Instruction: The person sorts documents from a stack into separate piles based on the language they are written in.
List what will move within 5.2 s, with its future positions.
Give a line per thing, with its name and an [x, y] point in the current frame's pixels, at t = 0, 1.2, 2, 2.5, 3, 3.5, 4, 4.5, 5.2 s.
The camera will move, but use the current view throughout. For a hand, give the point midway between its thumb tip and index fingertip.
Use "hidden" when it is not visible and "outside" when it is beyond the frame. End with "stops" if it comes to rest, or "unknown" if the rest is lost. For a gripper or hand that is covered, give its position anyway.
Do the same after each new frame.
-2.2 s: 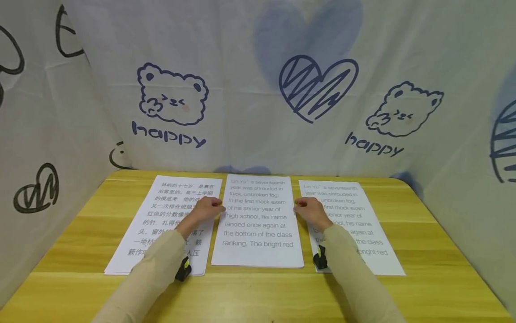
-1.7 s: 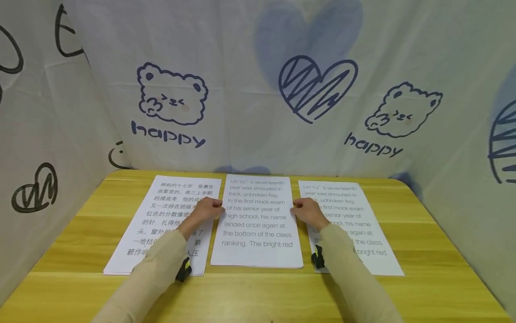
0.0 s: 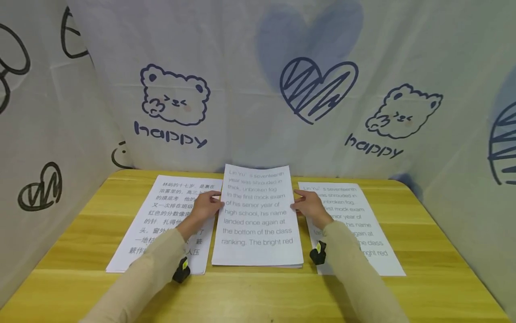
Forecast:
white sheet with English text: [258, 214] [267, 214] [298, 217] [322, 213] [340, 214] [345, 220] [345, 224] stops
left hand: [222, 196] [229, 198] [258, 202] [282, 199] [297, 200] [304, 207] [306, 208] [301, 201] [273, 196]
right hand: [290, 196] [301, 195] [326, 195] [350, 191] unknown

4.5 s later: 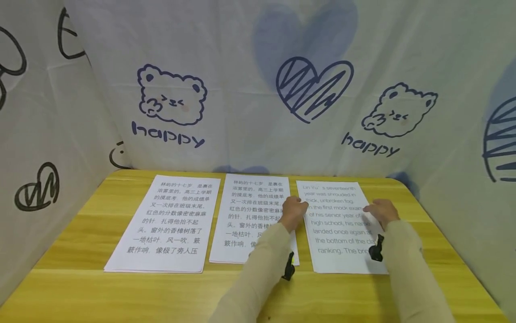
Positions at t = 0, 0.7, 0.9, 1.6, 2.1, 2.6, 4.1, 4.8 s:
left hand: [299, 200] [271, 195] [264, 197] [230, 199] [221, 203] [221, 205] [226, 211] [227, 206]
right hand: [364, 205] [331, 195] [323, 195] [301, 203] [293, 202] [290, 204] [286, 203] [284, 197]

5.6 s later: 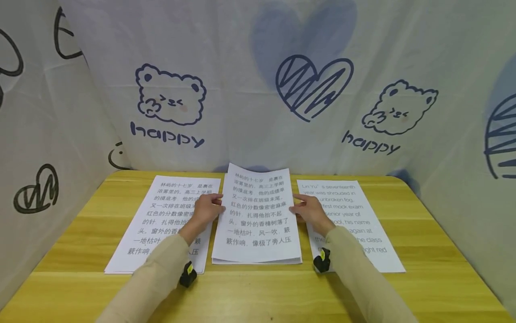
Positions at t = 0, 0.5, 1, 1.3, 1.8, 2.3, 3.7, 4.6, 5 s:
white sheet with Chinese text: [258, 213] [258, 206] [259, 209] [255, 214] [236, 212] [212, 213] [171, 216] [170, 221] [169, 221]
left hand: [223, 200] [221, 197] [221, 199] [216, 203] [198, 202] [177, 203] [138, 205] stops
right hand: [288, 200] [292, 196] [295, 200] [291, 203] [274, 202] [253, 202] [214, 205] [212, 207] [210, 209]

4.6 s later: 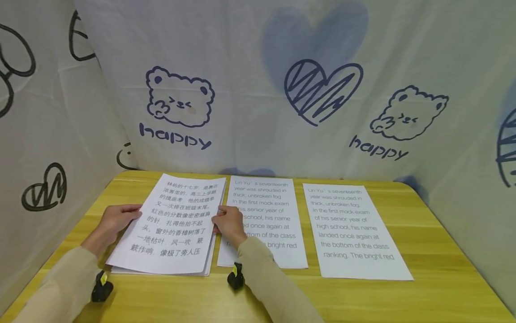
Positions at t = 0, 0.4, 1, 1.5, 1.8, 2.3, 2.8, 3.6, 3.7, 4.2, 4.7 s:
left hand: [145, 207] [145, 207] [132, 207] [134, 205] [156, 204] [197, 204] [225, 199] [228, 204] [229, 206] [230, 203] [232, 207]
right hand: [218, 209] [216, 211] [218, 209] [230, 205] [248, 201] [276, 201] [292, 199] stops

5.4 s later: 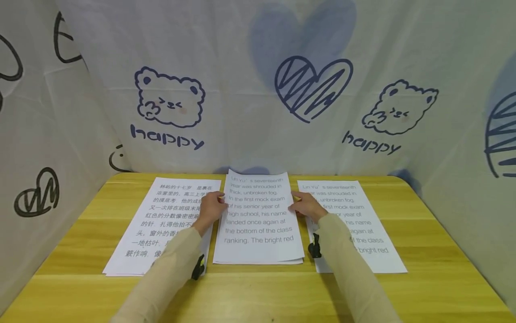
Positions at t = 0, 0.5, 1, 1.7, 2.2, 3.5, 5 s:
white sheet with English text: [259, 215] [258, 214] [257, 210] [252, 225] [274, 224] [338, 215] [345, 223]
left hand: [225, 198] [225, 196] [221, 193] [214, 207] [237, 204] [296, 198] [306, 211]
right hand: [288, 198] [288, 198] [288, 196] [286, 204] [306, 202] [363, 199] [366, 208]

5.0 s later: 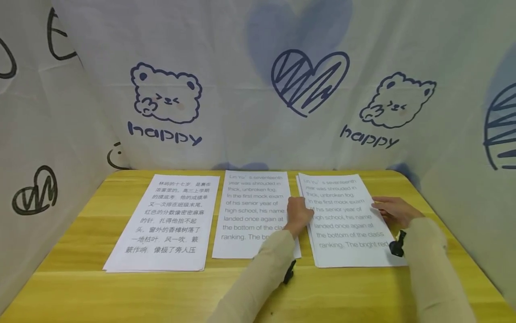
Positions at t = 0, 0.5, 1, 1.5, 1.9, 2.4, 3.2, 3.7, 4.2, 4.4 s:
left hand: [304, 206] [287, 192] [257, 188] [225, 188] [217, 197] [219, 197] [225, 199] [226, 203] [224, 195] [223, 195]
right hand: [364, 202] [372, 197] [349, 185] [323, 188] [299, 195] [289, 195] [290, 196] [287, 197] [286, 191] [286, 192]

